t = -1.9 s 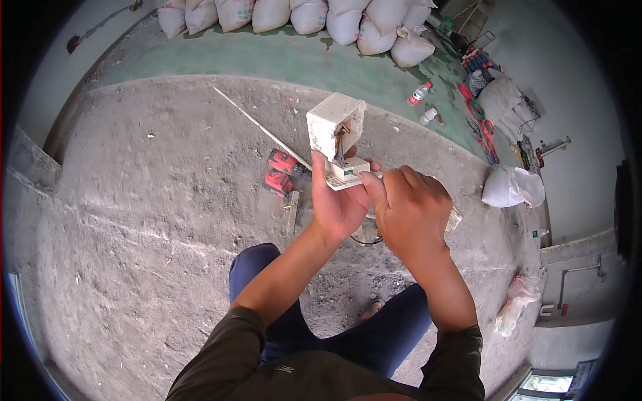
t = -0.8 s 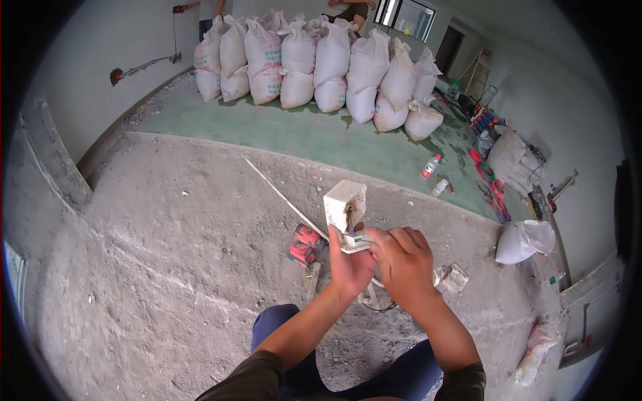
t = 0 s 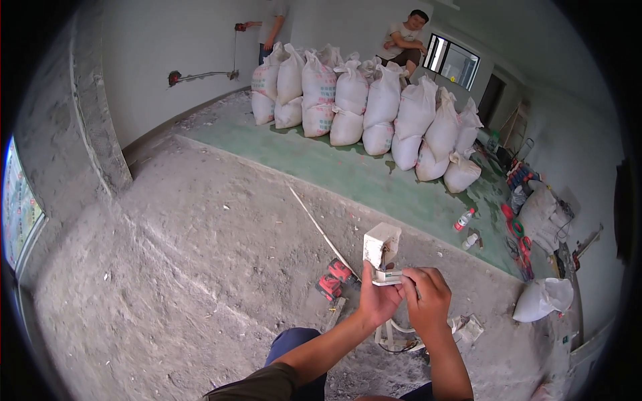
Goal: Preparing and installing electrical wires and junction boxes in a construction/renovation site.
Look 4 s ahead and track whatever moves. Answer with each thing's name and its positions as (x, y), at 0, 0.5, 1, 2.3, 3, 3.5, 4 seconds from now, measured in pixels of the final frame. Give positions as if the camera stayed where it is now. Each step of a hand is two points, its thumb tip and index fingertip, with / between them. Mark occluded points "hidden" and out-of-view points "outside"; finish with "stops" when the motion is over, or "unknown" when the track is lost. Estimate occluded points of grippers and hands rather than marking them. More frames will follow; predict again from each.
thin screwdriver: (395, 274) (397, 272) (411, 278) (401, 280) (393, 280) (400, 280) (406, 279)
right hand: (406, 280)/(409, 273) (405, 278)/(411, 271) (412, 281)/(416, 275) (408, 286)/(414, 282) (400, 288)/(403, 280) (404, 294)/(399, 282) (402, 283)/(405, 273)

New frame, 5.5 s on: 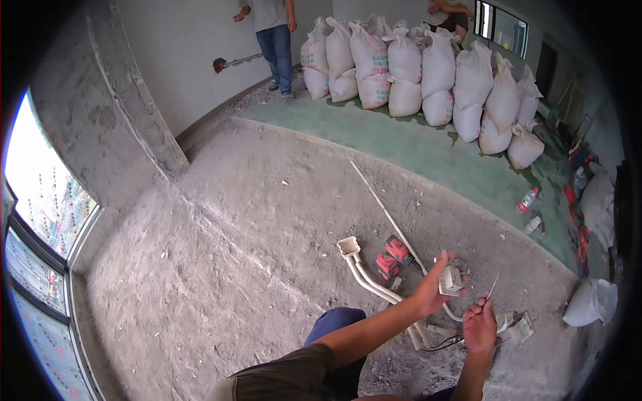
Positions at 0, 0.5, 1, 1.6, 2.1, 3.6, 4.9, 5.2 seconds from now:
white plastic junction box: (348, 247) (348, 247) (348, 247) (348, 247) (348, 247) (338, 232) (343, 246) (356, 252)
white socket plate with red dot: (450, 281) (454, 286) (385, 232) (306, 298) (306, 295) (315, 291) stops
thin screwdriver: (490, 293) (487, 306) (501, 305) (498, 319) (500, 330) hidden hidden hidden
pair of bent white conduit pipes: (386, 295) (386, 295) (386, 295) (386, 295) (386, 295) (390, 288) (389, 270) (391, 271)
left hand: (442, 253)/(457, 255) (451, 258)/(465, 265) (383, 213)/(392, 211) (308, 285)/(311, 289) (302, 286)/(301, 285) (369, 282)/(371, 278) (342, 241)/(361, 229) (353, 259)/(366, 236)
right hand: (491, 302)/(487, 293) (490, 309)/(491, 302) (496, 316)/(496, 307) (495, 328)/(493, 317) (496, 338)/(494, 327) (436, 308)/(431, 302) (383, 273)/(383, 259) (386, 274)/(384, 259)

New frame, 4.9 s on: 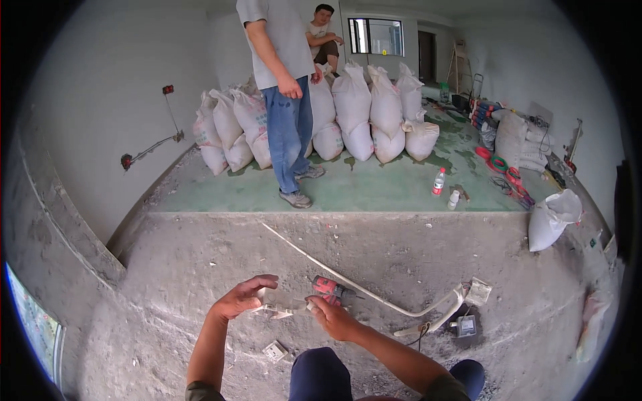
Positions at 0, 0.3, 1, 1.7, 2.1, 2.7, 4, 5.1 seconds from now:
white plastic junction box: (269, 304) (282, 304) (274, 301) (283, 306) (280, 304) (271, 309) (249, 305) (239, 312)
thin screwdriver: hidden hidden (310, 310) (324, 304) (315, 307) (312, 311) (294, 304) (281, 310)
pair of bent white conduit pipes: (313, 308) (316, 308) (323, 324) (329, 326) (325, 324) (333, 331) (311, 324) (292, 325)
left hand: (259, 301)/(275, 285) (276, 311)/(282, 288) (275, 281)/(273, 285) (277, 288)/(280, 282) (270, 288)/(269, 285) (262, 290)/(263, 287) (236, 290)/(238, 286) (222, 292)/(221, 290)
right hand: (314, 311)/(310, 301) (317, 312)/(311, 300) (321, 313)/(317, 311) (314, 312)/(311, 320) (319, 310)/(319, 316) (323, 311)/(326, 311) (302, 311)/(306, 314) (289, 316)/(292, 317)

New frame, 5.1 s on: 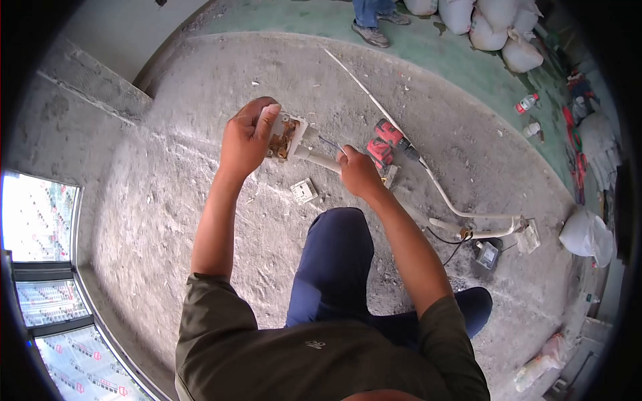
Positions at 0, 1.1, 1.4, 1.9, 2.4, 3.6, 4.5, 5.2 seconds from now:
white plastic junction box: (284, 136) (288, 125) (291, 126) (229, 95) (279, 145) (282, 155) stops
thin screwdriver: (333, 145) (336, 142) (344, 141) (363, 158) (387, 138) hidden hidden hidden
pair of bent white conduit pipes: (338, 166) (338, 163) (339, 160) (392, 195) (376, 154) (315, 169) (335, 156) (185, 147)
black electrical wires: (446, 241) (446, 241) (446, 241) (446, 241) (446, 241) (429, 212) (447, 238) (383, 184)
left hand: (269, 106)/(267, 104) (320, 164)/(316, 137) (322, 138)/(313, 128) (249, 110)/(256, 111) (297, 147)/(305, 150) (248, 112)/(265, 111) (310, 135)/(328, 138) (144, 145)/(154, 138)
right hand: (341, 155)/(343, 157) (343, 155)/(345, 159) (348, 153)/(350, 157) (365, 168)/(365, 174) (382, 142)/(376, 146) (443, 218)/(441, 212) (402, 212)/(401, 218) (469, 219)/(461, 225)

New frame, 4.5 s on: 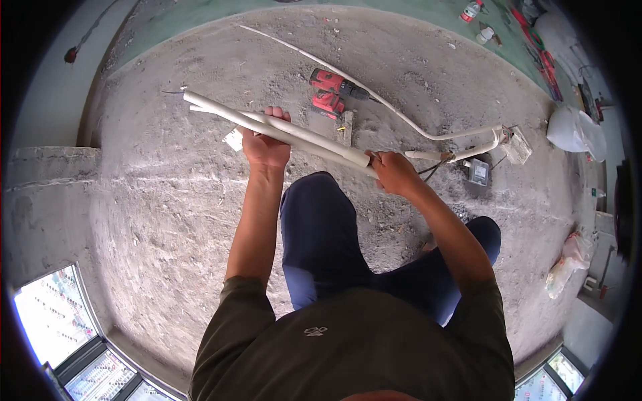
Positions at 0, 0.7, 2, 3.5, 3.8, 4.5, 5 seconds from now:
white plastic junction box: (234, 139) (234, 139) (234, 139) (234, 139) (234, 139) (215, 149) (214, 147)
pair of bent white conduit pipes: (276, 128) (139, 181) (274, 140) (265, 144) (208, 108) (200, 104) (200, 104)
black electrical wires: (427, 170) (336, 137) (366, 178) stops
left hand: (243, 118)/(262, 112) (103, 199)/(108, 189) (234, 122)/(249, 119) (230, 143)/(239, 136) (192, 133)/(203, 130) (226, 155)/(236, 156) (270, 181)/(256, 177)
right hand: (370, 159)/(372, 164) (445, 144)/(438, 153) (366, 147)/(362, 138) (385, 168)/(380, 168) (414, 167)/(406, 166) (433, 182)/(428, 178) (441, 190)/(443, 185)

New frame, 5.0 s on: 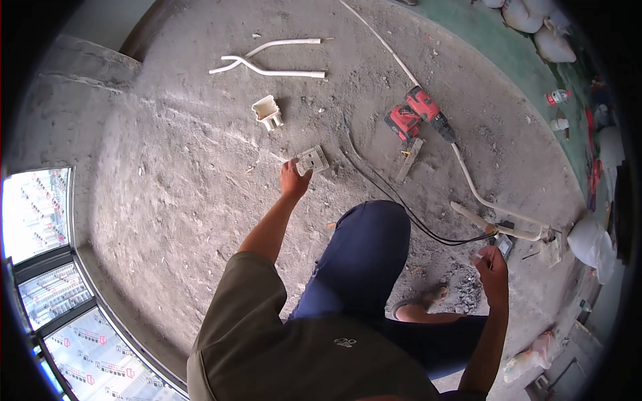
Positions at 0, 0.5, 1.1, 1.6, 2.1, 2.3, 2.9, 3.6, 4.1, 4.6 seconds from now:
white socket plate with red dot: (311, 160) (320, 161) (562, 251) (561, 253) (514, 267) (487, 267) (457, 207) (527, 234) (505, 262) (483, 271)
thin screwdriver: hidden hidden hidden hidden hidden hidden (495, 316) (529, 283) (522, 262) (500, 269)
left hand: (310, 170)/(297, 159) (317, 173)/(305, 147) (474, 162)/(480, 161) (518, 217)/(504, 207) (461, 260)/(451, 248) (435, 252)/(425, 245) (414, 182)/(410, 175) (510, 207)/(506, 205) (511, 253)/(513, 240) (529, 369)/(524, 357)
right hand: (477, 260)/(481, 256) (494, 271)/(490, 272) (453, 276)/(450, 273) (429, 339)/(424, 338) (413, 353)/(407, 350) (420, 353)/(413, 351) (500, 323)/(501, 316) (526, 287)/(524, 275) (514, 261)/(508, 258) (494, 277)/(494, 276)

